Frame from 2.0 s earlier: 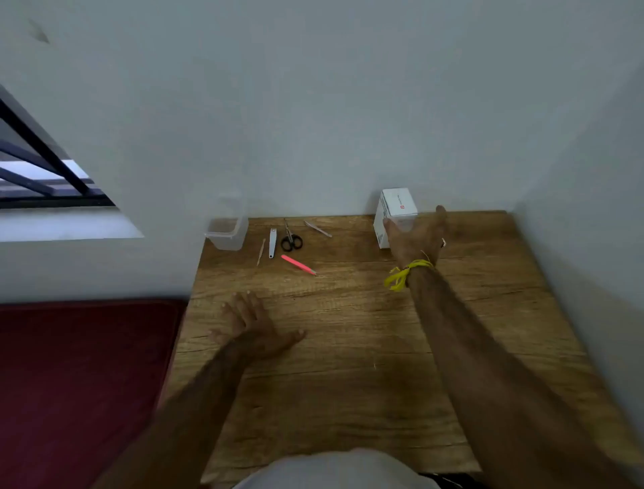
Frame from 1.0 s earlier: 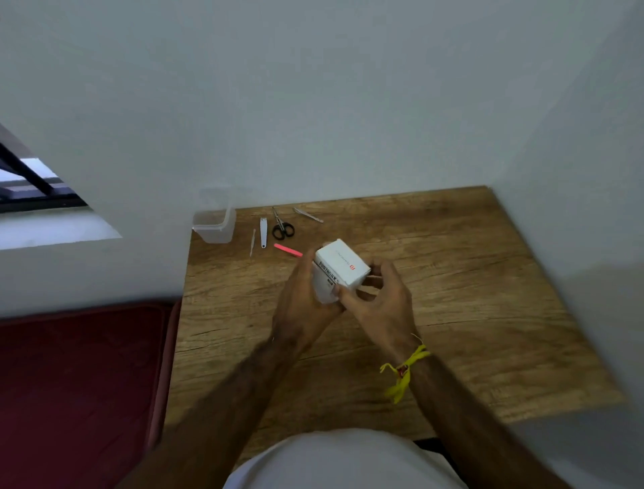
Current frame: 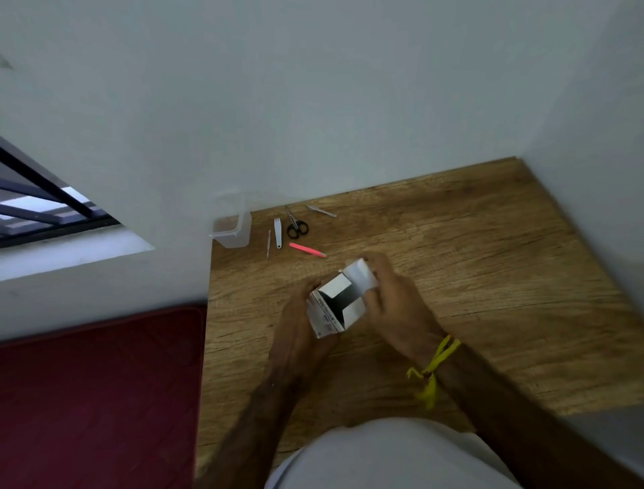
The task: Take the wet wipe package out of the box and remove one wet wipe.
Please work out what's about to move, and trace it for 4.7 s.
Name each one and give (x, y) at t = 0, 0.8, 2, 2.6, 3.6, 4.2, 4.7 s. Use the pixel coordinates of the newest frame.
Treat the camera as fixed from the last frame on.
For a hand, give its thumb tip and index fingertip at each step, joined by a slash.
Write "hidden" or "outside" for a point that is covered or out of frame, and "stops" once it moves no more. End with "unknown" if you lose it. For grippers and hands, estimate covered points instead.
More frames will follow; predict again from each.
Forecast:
white cardboard box: (337, 302) (336, 303) (350, 308) (351, 310) (348, 298) (348, 301) (354, 302)
green and orange wet wipe packet: hidden hidden hidden hidden (353, 292) (383, 244) (414, 237)
left hand: (350, 329)/(322, 281) (343, 326)/(321, 279) (350, 330)/(365, 279) (348, 331)/(364, 281) (356, 327)/(339, 262) (363, 328)/(337, 274) (366, 314)/(348, 279)
right hand: (367, 286)/(360, 254) (354, 300)/(341, 292) (359, 300)/(351, 295) (358, 302)/(354, 296) (362, 286)/(362, 281) (403, 237)/(409, 230) (432, 238)/(428, 229)

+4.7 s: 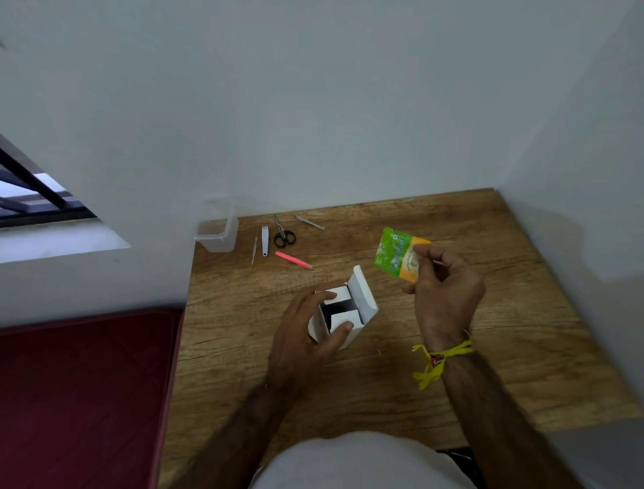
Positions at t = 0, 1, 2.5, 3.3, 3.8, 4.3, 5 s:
white cardboard box: (340, 315) (331, 305) (378, 232) (377, 196) (380, 195) stops
green and orange wet wipe packet: (401, 255) hidden hidden hidden hidden (354, 295) (322, 336)
left hand: (351, 327)/(336, 291) (352, 329)/(316, 269) (324, 328)/(259, 285) (324, 325)/(258, 284) (323, 323)/(257, 283) (344, 341)/(299, 277) (334, 354)/(326, 314)
right hand: (419, 257)/(415, 249) (336, 298)/(342, 281) (368, 235)/(403, 229) (367, 192)/(402, 191) (365, 192)/(404, 192) (358, 292)/(362, 285) (336, 335)/(338, 329)

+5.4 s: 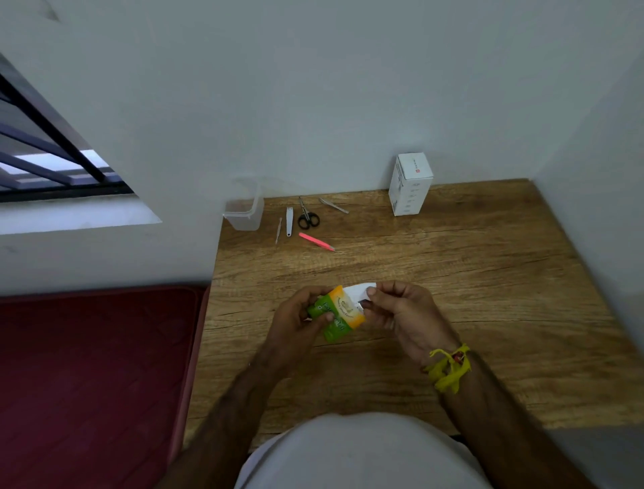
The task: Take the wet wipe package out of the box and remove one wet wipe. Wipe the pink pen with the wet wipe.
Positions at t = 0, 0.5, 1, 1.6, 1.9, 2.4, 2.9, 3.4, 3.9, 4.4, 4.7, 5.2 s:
green and orange wet wipe packet: (336, 313) (302, 324) stops
white wet wipe: (360, 292) (356, 290) (341, 279) (363, 271) (371, 245) (370, 244) (370, 243) (381, 286) (361, 286) (366, 289) (353, 290) (333, 298)
pink pen: (317, 242) (317, 242) (317, 242) (317, 242) (317, 242) (326, 245) (323, 279) (324, 291) (339, 312) (338, 314) (338, 315) (340, 322)
left hand: (328, 320)/(331, 294) (313, 296)/(314, 282) (337, 288)/(340, 293) (295, 298)/(294, 294) (286, 283)/(286, 282) (320, 248)/(326, 237) (324, 267)/(317, 253) (325, 303)/(319, 299) (345, 315)/(341, 311) (346, 326)/(343, 313) stops
right hand: (368, 292)/(367, 290) (367, 291)/(366, 285) (348, 284)/(344, 286) (361, 265)/(361, 267) (372, 245)/(369, 245) (373, 245)/(370, 242) (372, 245)/(368, 240) (377, 284)/(380, 294) (361, 284)/(361, 281) (363, 287)/(366, 283) (357, 289)/(355, 284) (345, 305)/(337, 295)

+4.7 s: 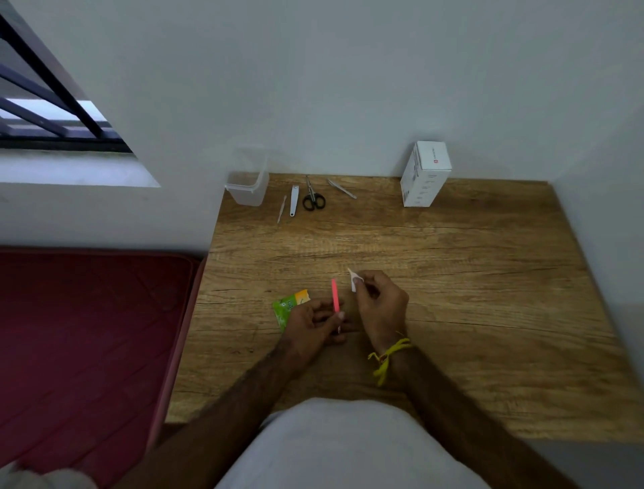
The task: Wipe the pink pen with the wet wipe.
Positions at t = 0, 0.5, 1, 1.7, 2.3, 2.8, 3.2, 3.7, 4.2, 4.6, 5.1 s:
white wet wipe: (354, 279) (332, 286) (331, 289) (335, 288) (334, 287) (333, 293) (335, 297) (334, 299) (332, 309) (334, 311) (336, 317)
left hand: (342, 317)/(342, 304) (340, 319)/(344, 305) (339, 320)/(341, 307) (343, 332)/(348, 307) (343, 333)/(347, 310) (341, 331)/(343, 310) (341, 334)/(343, 306) (342, 332)/(344, 304) (341, 332)/(342, 307) (340, 329)/(343, 307) (322, 301)/(341, 308)
right hand: (358, 279)/(357, 274) (344, 294)/(337, 282) (344, 296)/(338, 284) (345, 294)/(339, 282) (345, 295)/(339, 280) (344, 303)/(339, 293) (347, 307)/(339, 296) (346, 309)/(339, 298) (345, 316)/(339, 307) (347, 318)/(340, 308) (347, 324)/(340, 312)

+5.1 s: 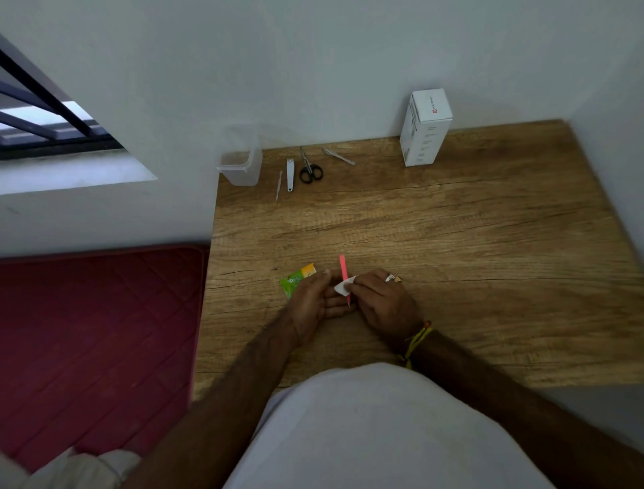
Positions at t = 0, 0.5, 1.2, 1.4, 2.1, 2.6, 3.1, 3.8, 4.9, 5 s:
white wet wipe: (344, 286) (342, 294) (348, 300) (347, 305) (370, 271) (364, 282) (370, 263) (366, 268) stops
pink pen: (345, 280) (343, 278) (343, 278) (343, 277) (343, 268) (342, 263) (340, 258) (341, 265) (340, 259) (338, 257)
left hand: (329, 273)/(348, 277) (331, 274)/(348, 277) (342, 279)/(348, 281) (341, 278)/(346, 281) (349, 269)/(360, 272) (358, 272)/(360, 274) (354, 268)/(356, 269) (360, 275)/(357, 268) (356, 270)/(358, 269) (352, 267)/(353, 269)
right hand: (356, 292)/(348, 282) (354, 297)/(347, 287) (357, 303)/(351, 293) (357, 306)/(351, 298) (374, 270)/(372, 262) (370, 278)/(361, 273) (381, 273)/(372, 259) (380, 266)/(370, 258) (379, 273)/(368, 265) (385, 267)/(377, 256)

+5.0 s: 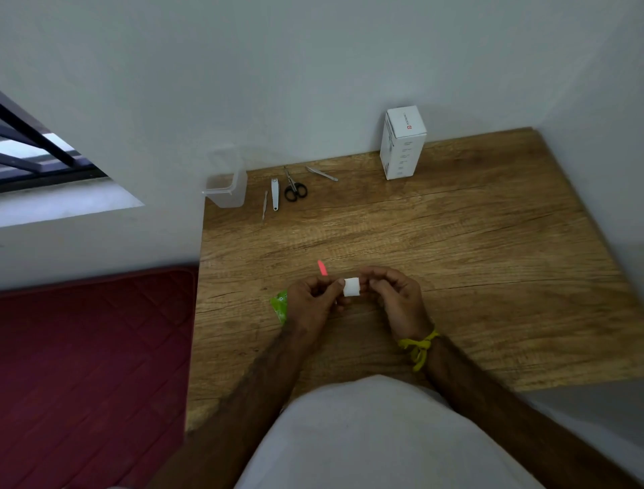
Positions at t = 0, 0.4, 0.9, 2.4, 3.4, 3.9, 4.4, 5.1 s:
white wet wipe: (351, 286) (344, 278) (343, 270) (362, 268) (348, 274) stops
pink pen: (325, 273) (317, 270) (333, 267) (328, 275) (351, 298) stops
left hand: (339, 282)/(341, 284) (334, 277)/(335, 275) (346, 284)/(347, 273) (343, 289)/(341, 280) (351, 306)/(356, 294) (351, 312)/(360, 296) stops
right hand: (372, 280)/(363, 270) (354, 284)/(351, 273) (349, 273)/(343, 275) (368, 268)/(367, 266) (358, 280)/(349, 270) (354, 284)/(348, 274) (356, 278)/(349, 268) (353, 285)/(349, 275)

